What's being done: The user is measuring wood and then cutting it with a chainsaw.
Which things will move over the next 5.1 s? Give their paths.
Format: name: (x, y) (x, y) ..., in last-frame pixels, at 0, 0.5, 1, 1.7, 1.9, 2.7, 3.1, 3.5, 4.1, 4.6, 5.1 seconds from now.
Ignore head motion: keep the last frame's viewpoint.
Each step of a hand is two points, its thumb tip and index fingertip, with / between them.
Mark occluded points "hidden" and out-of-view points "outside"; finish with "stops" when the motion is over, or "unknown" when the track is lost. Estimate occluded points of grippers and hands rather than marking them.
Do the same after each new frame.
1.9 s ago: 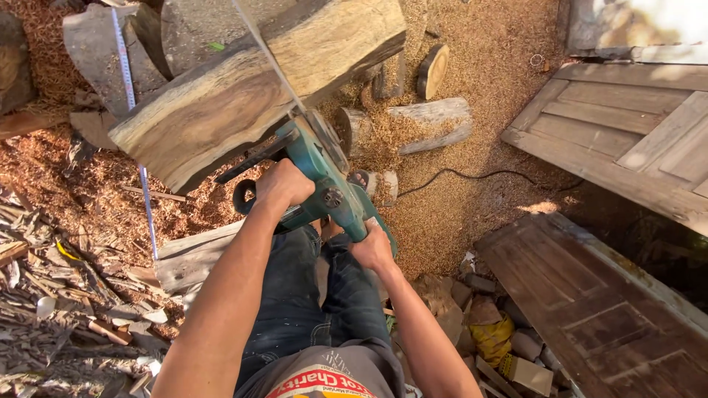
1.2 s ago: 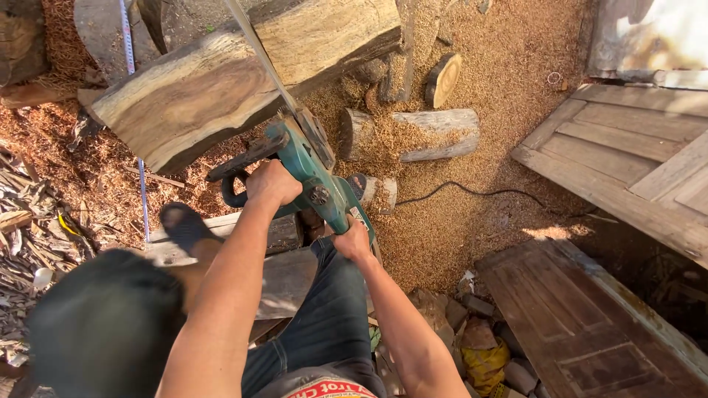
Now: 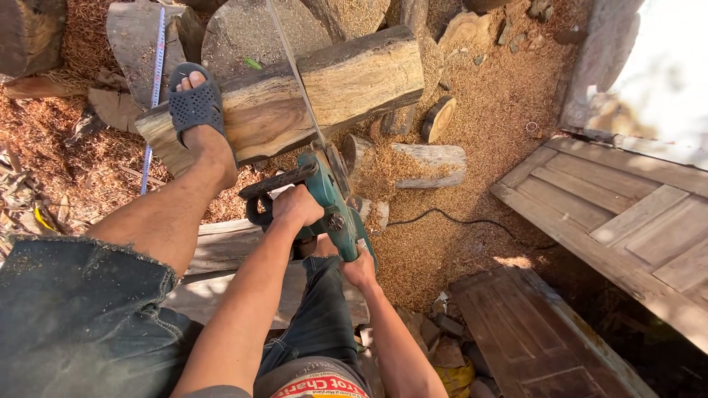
left hand: (314, 212)/(305, 207) (311, 203)/(306, 198) (309, 203)/(304, 200) (337, 199)/(316, 210) (338, 200)/(317, 211) (342, 199)/(318, 209) (341, 199)/(319, 209) (342, 199)/(319, 202) (339, 194)/(324, 205) (340, 193)/(327, 208) (338, 193)/(325, 202)
right hand: (343, 261)/(346, 252) (343, 265)/(348, 253) (342, 268)/(349, 259) (344, 266)/(346, 254) (344, 263)/(346, 251) (343, 254)/(343, 242) (343, 252)/(342, 237) (340, 250)/(340, 232) (338, 253)/(341, 243) (346, 266)/(348, 256) (344, 269)/(346, 260)

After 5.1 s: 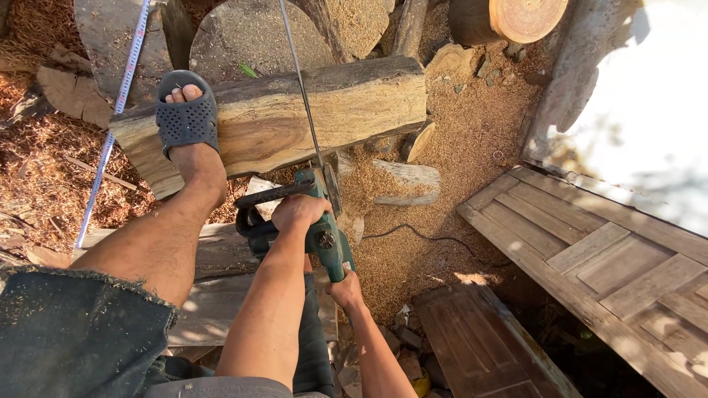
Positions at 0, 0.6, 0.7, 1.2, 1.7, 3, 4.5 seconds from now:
right hand: (329, 288)/(330, 278) (322, 289)/(331, 284) (318, 290)/(330, 282) (323, 274)/(330, 265) (325, 268)/(326, 259) (328, 275)/(329, 266) (328, 266)/(330, 256)

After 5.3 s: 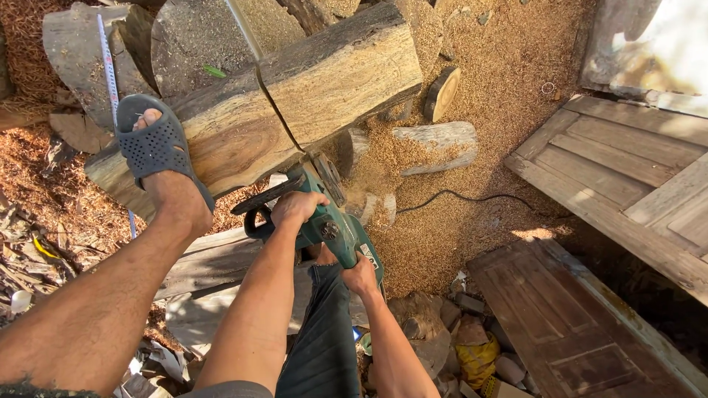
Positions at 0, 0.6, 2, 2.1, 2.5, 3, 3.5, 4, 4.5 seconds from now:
green electric chainsaw: (321, 202) (316, 206) (314, 207) (315, 206) (314, 206) (314, 204) (317, 204) (320, 202) (378, 233)
left hand: (327, 203)/(313, 213) (323, 204)/(309, 218) (322, 201)/(307, 215) (321, 201)/(307, 215) (323, 201)/(308, 214) (322, 201)/(307, 212) (324, 200)/(308, 211) (327, 201)/(304, 208) (404, 264)/(379, 248)
right hand: (346, 267)/(348, 256) (340, 258)/(343, 249) (338, 263)/(342, 252) (338, 264)/(342, 252) (337, 264)/(342, 252) (337, 265)/(343, 250) (342, 268)/(347, 247) (337, 264)/(349, 247) (386, 253)/(362, 244)

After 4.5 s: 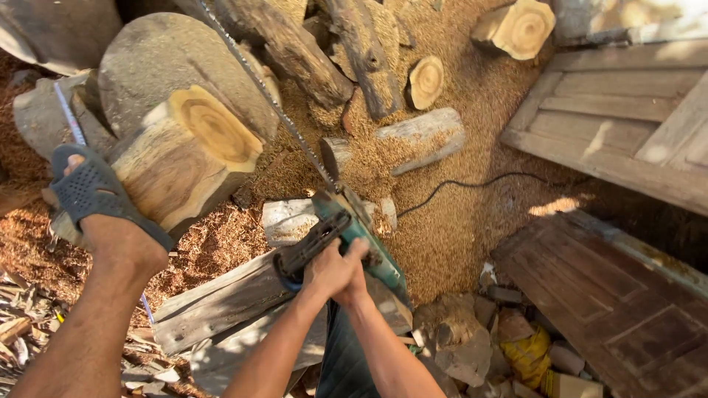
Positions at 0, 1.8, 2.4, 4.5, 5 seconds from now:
green electric chainsaw: (346, 224) (409, 147) stops
squared log section: (166, 166) (212, 151) (193, 189) (195, 193) (234, 189)
left hand: (366, 244)/(345, 236) (241, 144)/(202, 124) (265, 142)/(206, 120) (122, 204)/(170, 210) (169, 187)/(203, 211)
right hand: (354, 240)/(330, 236) (358, 154)/(359, 157) (281, 124)/(277, 110) unknown

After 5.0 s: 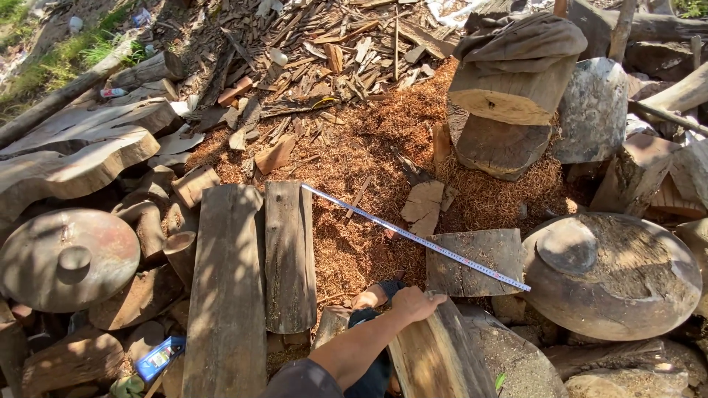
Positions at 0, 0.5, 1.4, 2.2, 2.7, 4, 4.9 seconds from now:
squared log section: (438, 354) (483, 328) (497, 379) outside outside outside (470, 334)
white measuring tape strip: (415, 238) (415, 238) (415, 238) (433, 265) (471, 292) (469, 262) (508, 243)
left hand: (446, 296)/(419, 315) (416, 277)/(413, 291) (440, 319)/(432, 306) (418, 263)/(406, 263) (478, 307)/(469, 300) (485, 314)/(480, 313) (494, 268)/(469, 277)

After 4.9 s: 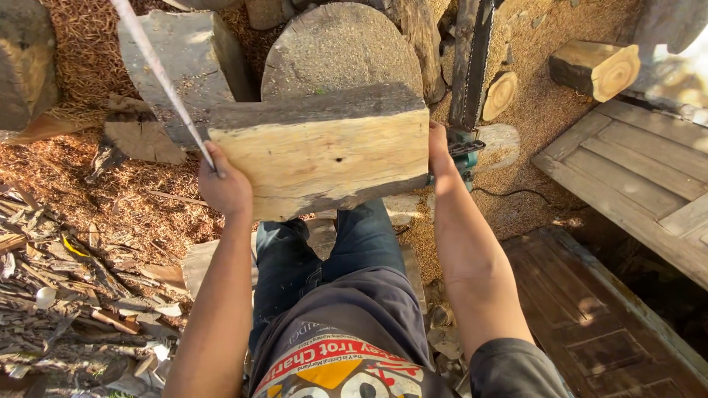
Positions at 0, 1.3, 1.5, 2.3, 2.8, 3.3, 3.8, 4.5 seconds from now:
squared log section: (319, 153) (405, 219) (441, 218) (396, 196) (396, 196) (396, 196) (369, 193) (377, 200)
white measuring tape strip: (177, 105) (298, 121) (268, 104) (230, 168) (268, 136) (209, 129) (267, 240) (186, 294)
left hand: (212, 139)/(232, 163) (306, 147)/(301, 161) (263, 153)/(257, 163) (144, 130)/(102, 107) (255, 131)/(215, 98) (315, 183)/(287, 169) (255, 266)/(256, 277) (266, 285)/(256, 281)
right hand: (417, 119)/(413, 116) (468, 258)/(471, 258) (478, 274)/(480, 260) (431, 285)/(463, 267) (431, 285)/(456, 269) (437, 266)/(444, 253) (414, 201)/(417, 165) (445, 251)/(447, 226)

